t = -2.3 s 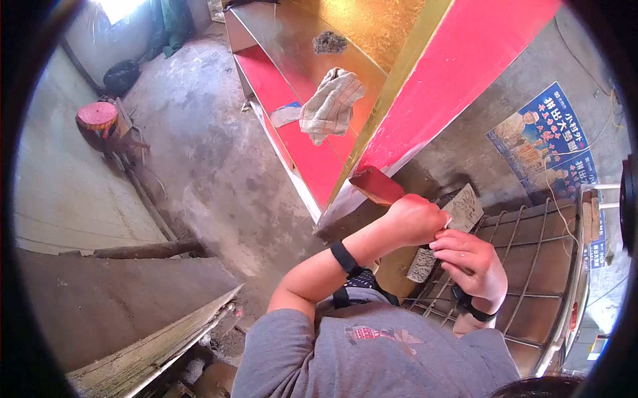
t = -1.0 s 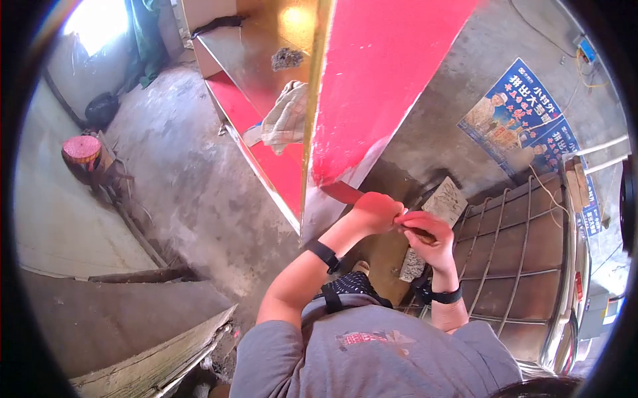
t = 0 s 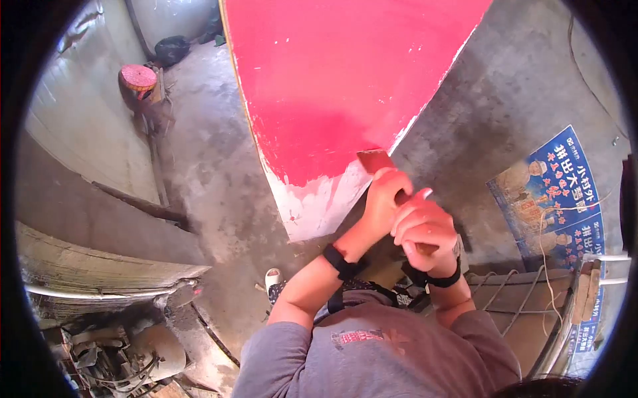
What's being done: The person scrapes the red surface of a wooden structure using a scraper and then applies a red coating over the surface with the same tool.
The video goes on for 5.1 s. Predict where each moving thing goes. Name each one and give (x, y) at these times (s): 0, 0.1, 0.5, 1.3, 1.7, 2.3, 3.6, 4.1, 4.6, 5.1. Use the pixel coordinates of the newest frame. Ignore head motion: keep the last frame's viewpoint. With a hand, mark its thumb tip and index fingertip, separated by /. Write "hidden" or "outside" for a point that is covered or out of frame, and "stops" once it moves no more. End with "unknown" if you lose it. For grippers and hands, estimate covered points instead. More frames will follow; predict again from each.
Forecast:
rusty metal scraper: (380, 165) (386, 164) (380, 174) (401, 165) (393, 178) (402, 170) (380, 187) (372, 184) (377, 176) (375, 173)
left hand: (425, 198)/(409, 199) (419, 191)/(404, 199) (405, 188)/(393, 193) (427, 209)/(422, 204) (412, 210)/(406, 203) (422, 208)/(412, 203) (401, 217)/(396, 213) (401, 215)/(393, 203) (401, 211)/(397, 204) (404, 212)/(398, 205)
right hand: (403, 240)/(407, 242) (403, 245)/(407, 247) (403, 212)/(408, 217) (435, 238)/(433, 248) (423, 225)/(425, 235) (435, 237)/(434, 247) (402, 238)/(403, 244) (404, 226)/(408, 236) (407, 233)/(411, 242) (408, 242)/(411, 251)

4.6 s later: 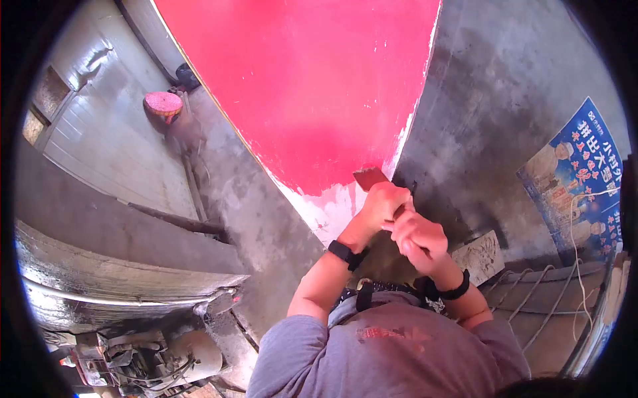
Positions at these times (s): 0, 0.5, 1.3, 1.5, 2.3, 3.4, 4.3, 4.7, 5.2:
rusty metal scraper: (374, 181) (369, 179) (362, 182) (362, 191) (361, 186) (364, 182) (365, 181) (364, 188) (366, 190)
left hand: (408, 214)/(402, 206) (408, 215)/(400, 209) (405, 220)/(400, 211) (399, 219)/(392, 210) (400, 218)/(391, 210) (402, 227)/(400, 221) (403, 214)/(399, 206) (400, 215)/(396, 207) (398, 227)/(396, 216)
right hand: (402, 238)/(407, 246) (399, 247)/(404, 256) (394, 250)/(398, 258) (389, 239)/(393, 247) (386, 248)/(390, 256) (394, 254)/(394, 264) (398, 227)/(402, 240) (402, 224)/(401, 236) (391, 247)/(392, 255)

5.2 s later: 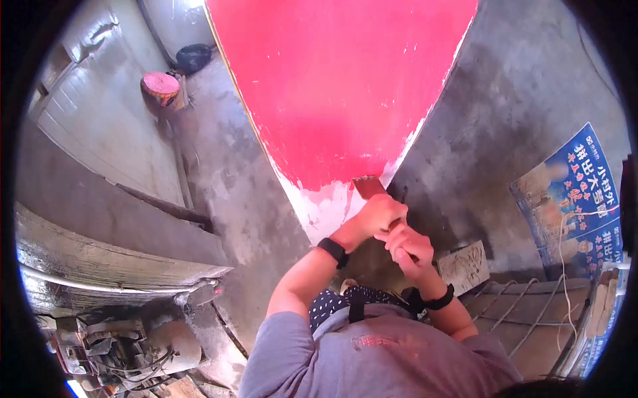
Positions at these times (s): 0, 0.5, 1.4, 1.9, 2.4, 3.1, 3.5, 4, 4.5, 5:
rusty metal scraper: (372, 189) (367, 180) (350, 185) (348, 181) (348, 183) (353, 178) (358, 179) (377, 175) (381, 177) (383, 186)
left hand: (399, 229)/(397, 218) (407, 200)/(391, 202) (398, 199)/(391, 195) (396, 202)/(388, 203) (399, 199)/(385, 203) (402, 203)/(395, 202) (403, 209)/(396, 207) (420, 211)/(412, 206) (417, 206)/(412, 200) (411, 210)/(403, 207)
right hand: (396, 248)/(396, 256) (382, 218)/(389, 218) (393, 198)/(394, 213) (388, 227)/(393, 235) (387, 224)/(386, 232) (394, 219)/(393, 228) (389, 230)/(391, 236) (413, 243)/(415, 246) (411, 221)/(413, 232) (408, 209)/(411, 221)

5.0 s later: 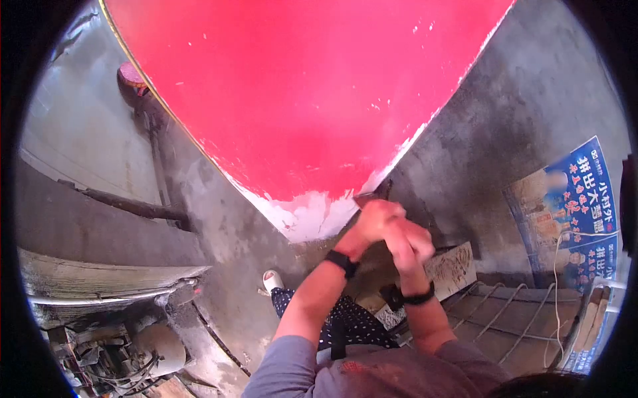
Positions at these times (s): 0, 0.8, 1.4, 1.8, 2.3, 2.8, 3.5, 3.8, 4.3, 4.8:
rusty metal scraper: (368, 201) (408, 181) (398, 189) (389, 192) (399, 188) (428, 171) (457, 166) (454, 165) (452, 167) (449, 185)
left hand: (399, 227)/(390, 224) (449, 231)/(442, 228) (433, 234)/(423, 239) (425, 229)/(418, 230) (437, 230)/(428, 229) (466, 243)/(462, 235) (489, 229)/(482, 235) (490, 232)/(481, 234) (484, 235)/(477, 234) (469, 230)/(457, 239)
right hand: (397, 235)/(400, 248) (469, 299)/(455, 296) (428, 301)/(431, 307) (420, 271)/(422, 279) (437, 282)/(443, 291) (477, 328)/(473, 315) (496, 345)/(489, 331) (505, 336)/(492, 325) (501, 333)/(488, 323) (481, 324)/(479, 319)

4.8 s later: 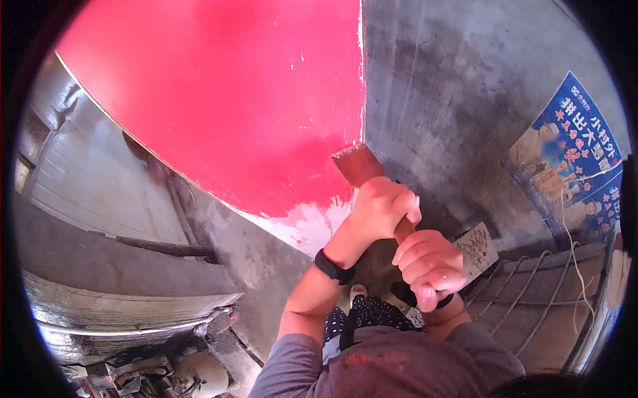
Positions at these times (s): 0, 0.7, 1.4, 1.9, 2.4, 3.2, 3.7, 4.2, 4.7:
rusty metal scraper: (363, 169) (358, 174) (361, 174) (360, 179) (355, 179) (354, 186) (355, 184) (354, 194) (359, 190)
left hand: (412, 203)/(398, 213) (410, 216)/(400, 212) (413, 208)/(401, 210) (412, 203)/(399, 210) (412, 205)/(402, 206) (405, 208)/(394, 211) (401, 217)/(390, 221) (397, 213)/(384, 216) (398, 227)/(390, 226)
right hand: (417, 285)/(424, 283) (412, 277)/(418, 282) (418, 267)/(419, 271) (424, 267)/(421, 270) (435, 249)/(424, 255) (413, 249)/(409, 255) (391, 272)/(400, 275) (390, 243)/(397, 254) (386, 268)/(391, 275)

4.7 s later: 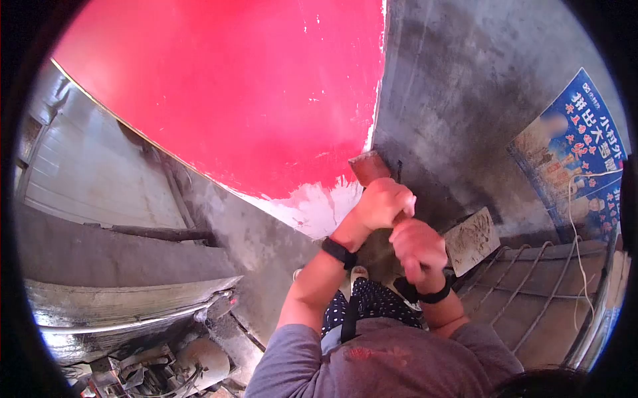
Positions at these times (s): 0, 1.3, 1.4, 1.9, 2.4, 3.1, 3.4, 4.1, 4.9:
rusty metal scraper: (373, 171) (266, 229) (249, 225) (212, 217) (217, 215) (226, 209) (241, 219) (186, 219) (187, 206)
left hand: (411, 212)/(403, 210) (288, 255)/(283, 232) (264, 256)/(255, 232) (259, 274)/(242, 267) (252, 287)/(240, 273) (251, 287)/(249, 276) (266, 285)/(266, 273) (240, 268)/(224, 266) (251, 211)/(235, 209)
right hand: (404, 258)/(408, 265) (291, 285)/(275, 284) (272, 294)/(254, 295) (215, 335)/(210, 327) (217, 341)/(198, 330) (226, 339)/(215, 336) (247, 329)/(236, 325) (177, 313)/(175, 302) (143, 252)/(184, 258)

